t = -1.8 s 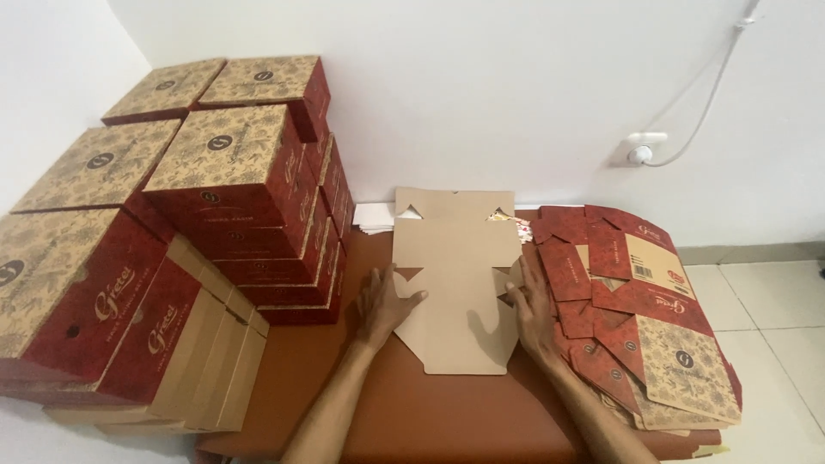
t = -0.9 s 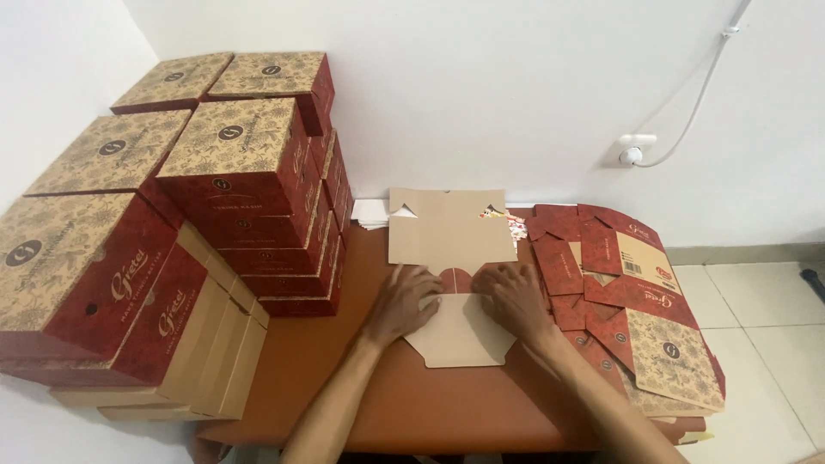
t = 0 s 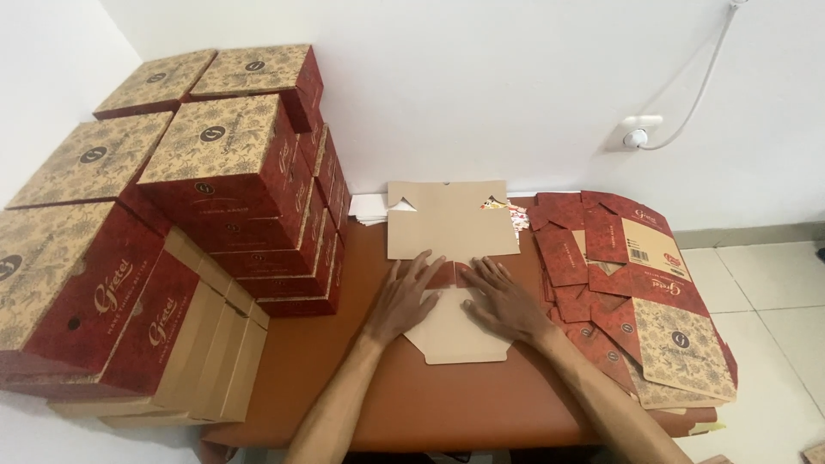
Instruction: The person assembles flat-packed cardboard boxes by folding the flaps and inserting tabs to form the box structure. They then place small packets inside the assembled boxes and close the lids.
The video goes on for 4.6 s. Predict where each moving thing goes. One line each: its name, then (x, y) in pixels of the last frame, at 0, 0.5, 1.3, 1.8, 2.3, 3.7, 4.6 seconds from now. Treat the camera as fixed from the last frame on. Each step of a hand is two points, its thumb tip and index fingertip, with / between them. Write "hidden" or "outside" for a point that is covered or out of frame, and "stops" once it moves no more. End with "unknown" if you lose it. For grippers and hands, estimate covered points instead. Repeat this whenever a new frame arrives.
flat cardboard box blank: (454, 269) (453, 272) (455, 274) (455, 273) (458, 273) (456, 269) (460, 253)
left hand: (438, 292)/(445, 259) (418, 289)/(423, 264) (415, 289)/(405, 275) (422, 274)/(406, 258) (443, 330)/(445, 304) (453, 354)/(445, 330) (432, 289)/(427, 283)
right hand: (464, 303)/(459, 273) (491, 285)/(483, 264) (506, 278)/(490, 270) (461, 304)/(454, 282) (455, 318)/(456, 280) (474, 345)/(482, 310) (494, 295)/(496, 283)

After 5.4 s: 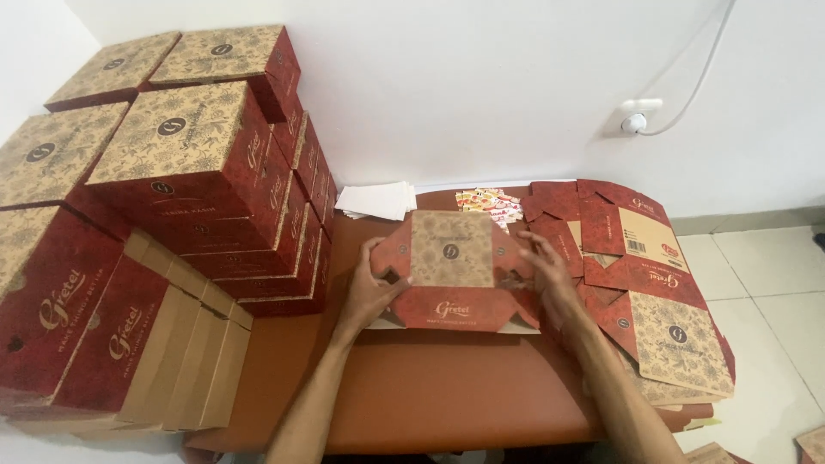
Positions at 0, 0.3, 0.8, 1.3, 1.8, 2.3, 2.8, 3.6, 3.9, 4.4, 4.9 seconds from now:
flat cardboard box blank: (451, 271) (443, 287) (438, 288) (444, 276) (445, 293) (439, 304) (440, 349) (425, 318) (427, 313) (428, 304) (422, 305)
left hand: (418, 283)/(389, 243) (407, 299)/(384, 272) (402, 297)/(379, 277) (388, 294)/(418, 294) (381, 304)/(417, 290) (425, 303)/(426, 293) (447, 352)/(450, 325) (412, 275)/(424, 258) (440, 330)/(443, 298) (448, 327)/(445, 291) (359, 286)/(379, 283)
right hand: (522, 254)/(522, 233) (469, 298)/(479, 268) (468, 297)/(478, 255) (505, 289)/(487, 286) (474, 295)/(470, 288) (466, 316)/(461, 296) (463, 299)/(462, 281) (476, 278)/(486, 259) (488, 269)/(506, 278) (486, 267)/(480, 259) (448, 318)/(441, 303)

